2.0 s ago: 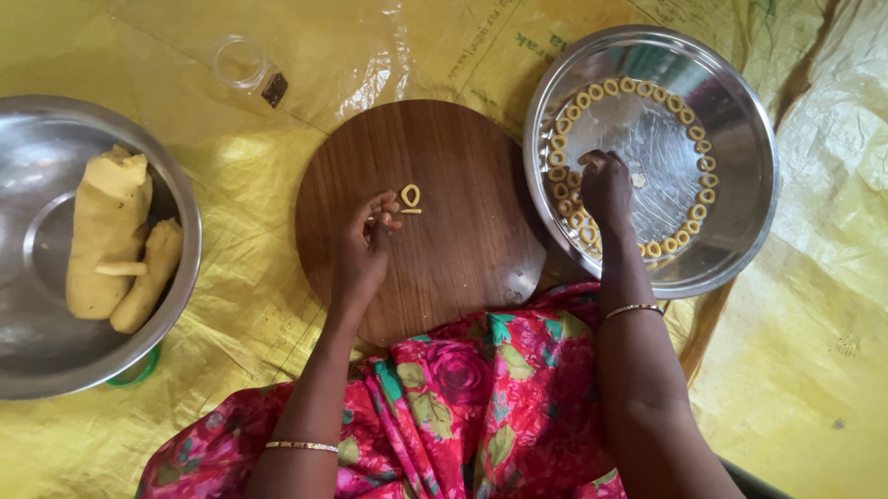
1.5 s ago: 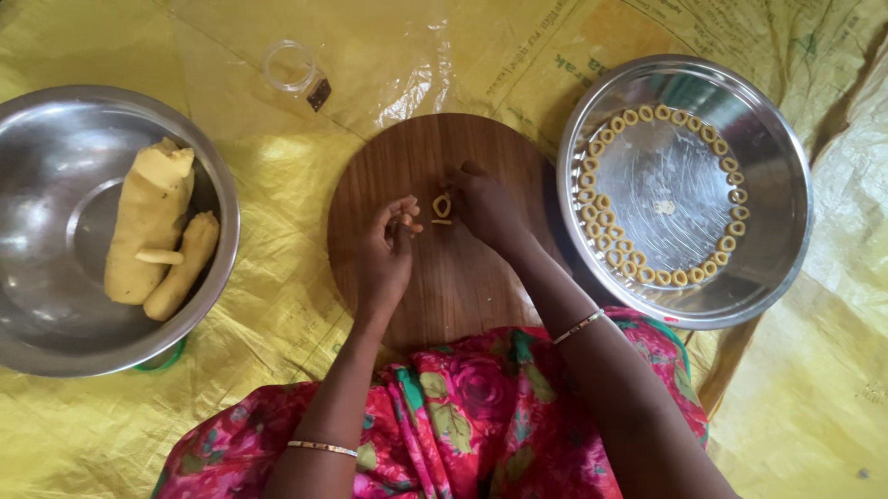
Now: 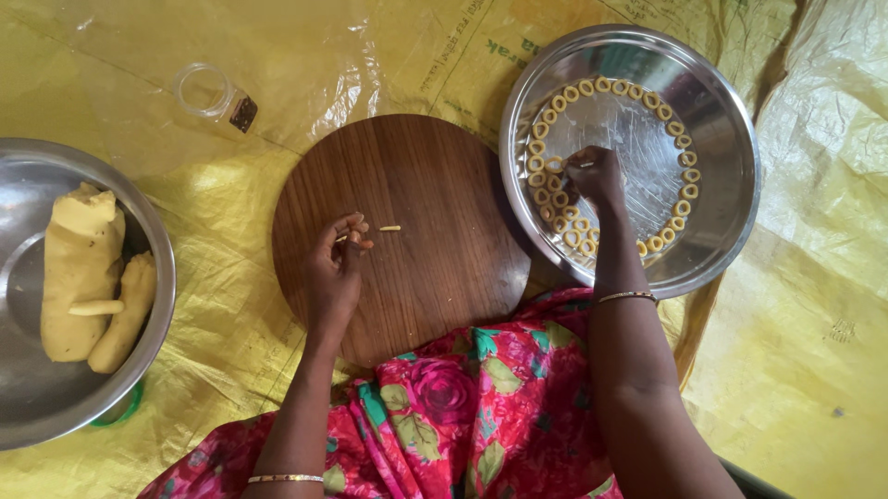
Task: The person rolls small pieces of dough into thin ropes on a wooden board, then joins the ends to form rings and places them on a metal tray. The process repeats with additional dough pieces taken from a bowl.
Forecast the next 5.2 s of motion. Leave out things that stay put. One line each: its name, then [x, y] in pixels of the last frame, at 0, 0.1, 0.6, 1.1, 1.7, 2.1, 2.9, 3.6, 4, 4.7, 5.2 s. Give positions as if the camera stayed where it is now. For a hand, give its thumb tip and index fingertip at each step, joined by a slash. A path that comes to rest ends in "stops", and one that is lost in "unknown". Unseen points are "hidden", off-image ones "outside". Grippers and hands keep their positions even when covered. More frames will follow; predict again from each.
yellow dough ring: hidden hidden hidden hidden hidden [335, 244] [341, 213] [364, 225] [365, 225] [561, 148] [557, 148]
left hand: [356, 231]/[361, 218] [356, 231]/[361, 218] [357, 233]/[363, 218] [354, 234]/[359, 218] [351, 237]/[352, 216] [309, 228]/[307, 206] [334, 221]/[327, 207] [356, 230]/[352, 209] [357, 230]/[346, 203] [371, 244]/[360, 220] [372, 246]/[365, 223]
right hand: [567, 164]/[570, 163] [567, 164]/[569, 165] [575, 167]/[568, 161] [572, 167]/[574, 157] [571, 167]/[562, 154] [513, 161]/[504, 146] [353, 208]/[356, 203] [378, 220]/[373, 211] [377, 221]/[372, 215] [571, 147]/[567, 138] [570, 148]/[562, 137]

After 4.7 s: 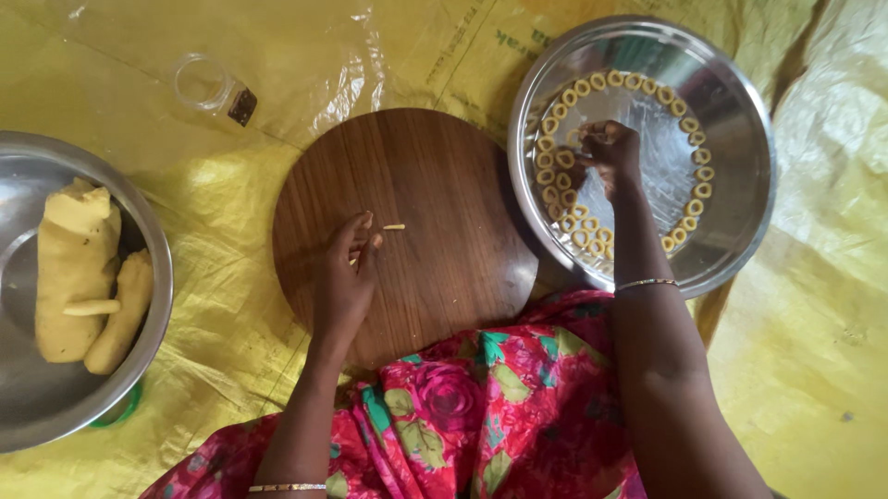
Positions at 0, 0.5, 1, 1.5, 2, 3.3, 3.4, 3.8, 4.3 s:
yellow dough ring: [343, 253] [343, 253] [343, 253] [343, 253] [343, 253] [343, 253] [338, 256] [465, 126] [574, 125]
left hand: [380, 238]/[368, 214] [380, 241]/[373, 217] [376, 241]/[371, 216] [372, 241]/[367, 218] [372, 242]/[368, 220] [296, 214]/[295, 197] [294, 216]/[293, 198] [313, 222]/[313, 206] [336, 226]/[335, 212]
right hand: [584, 139]/[581, 130] [584, 140]/[576, 129] [579, 150]/[588, 133] [579, 156]/[570, 149] [579, 148]/[572, 132] [342, 253]/[330, 237] [342, 250]/[330, 234] [481, 123]/[481, 114] [583, 122]/[580, 120]

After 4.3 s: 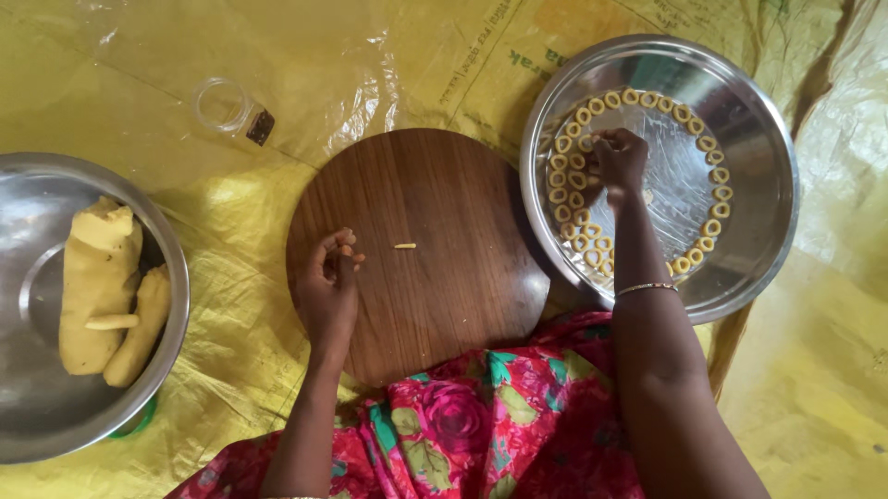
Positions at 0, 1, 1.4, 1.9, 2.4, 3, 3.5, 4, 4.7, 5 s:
thin dough strip: [405, 245] [405, 245] [405, 245] [405, 245] [394, 233] [410, 217] [437, 274] [449, 259] [438, 267] [434, 271]
short thick dough stick: [112, 322] [112, 322] [112, 322] [112, 322] [112, 322] [273, 306] [426, 290] [441, 280] [313, 258] [340, 253]
left hand: [348, 247]/[347, 233] [347, 246]/[348, 234] [345, 248]/[347, 233] [338, 237]/[336, 222] [301, 246]/[296, 224] [131, 306]/[116, 293] [429, 287]/[420, 265] [443, 291]/[438, 259] [309, 248]/[316, 234] [335, 240]/[346, 228]
right hand: [595, 140]/[593, 138] [600, 139]/[594, 130] [603, 144]/[599, 131] [457, 204]/[455, 197] [394, 235]/[391, 223] [412, 222]/[413, 209] [445, 269]/[421, 278] [449, 258]/[434, 251] [417, 294]/[425, 252] [384, 198]/[384, 142]

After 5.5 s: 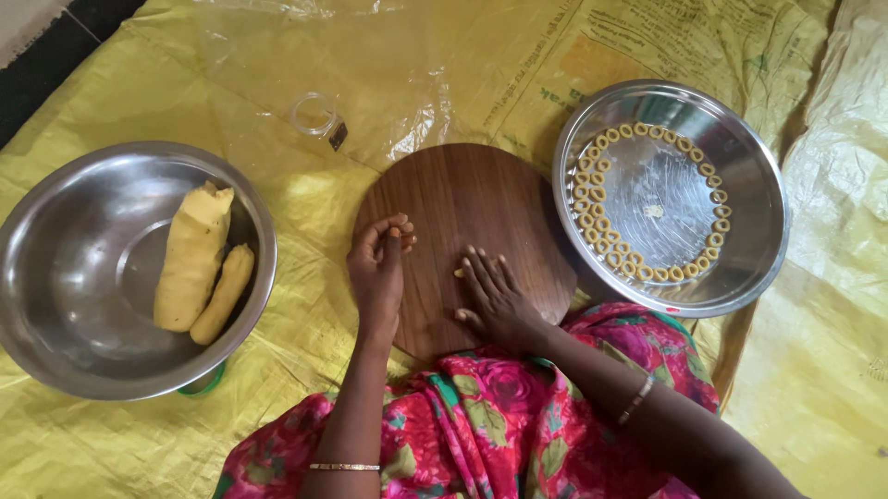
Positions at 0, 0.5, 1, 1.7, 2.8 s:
thin dough strip: [465, 273] [479, 221] [477, 245] [452, 248] [453, 246]
left hand: [394, 228]/[402, 221] [396, 225]/[404, 215] [396, 230]/[402, 222] [402, 237]/[406, 229] [425, 301]/[419, 283]
right hand: [460, 315]/[471, 263] [415, 217]/[431, 172] [489, 240]/[487, 231] [440, 258]/[459, 212] [471, 255]/[466, 248]

